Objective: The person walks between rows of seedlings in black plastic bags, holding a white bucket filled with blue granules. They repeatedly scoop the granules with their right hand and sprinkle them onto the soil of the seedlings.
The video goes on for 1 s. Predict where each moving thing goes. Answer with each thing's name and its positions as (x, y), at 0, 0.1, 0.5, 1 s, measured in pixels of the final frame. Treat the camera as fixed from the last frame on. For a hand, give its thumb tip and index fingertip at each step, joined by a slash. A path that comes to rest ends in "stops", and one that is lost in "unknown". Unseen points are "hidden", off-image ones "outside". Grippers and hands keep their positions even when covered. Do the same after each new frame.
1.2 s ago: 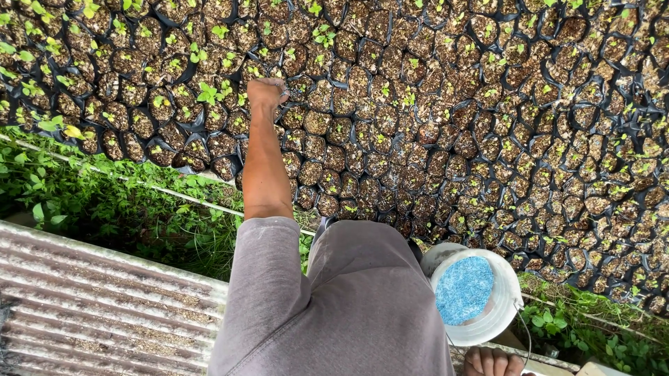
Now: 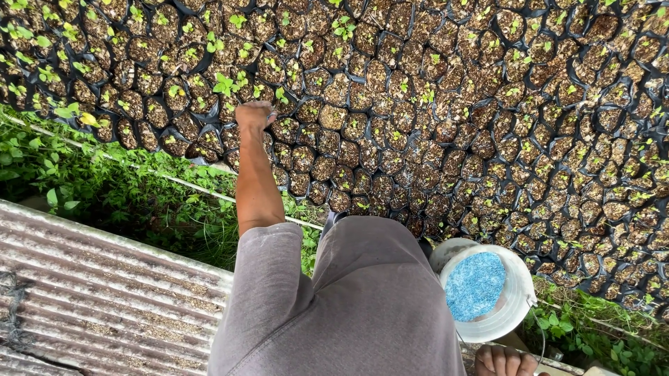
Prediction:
left hand: (270, 109)/(271, 104) (274, 109)/(275, 103) (293, 115)/(294, 109) (309, 61)/(316, 53)
right hand: (547, 369)/(519, 375) (547, 370)/(519, 375) (547, 373)/outside (525, 370)/outside

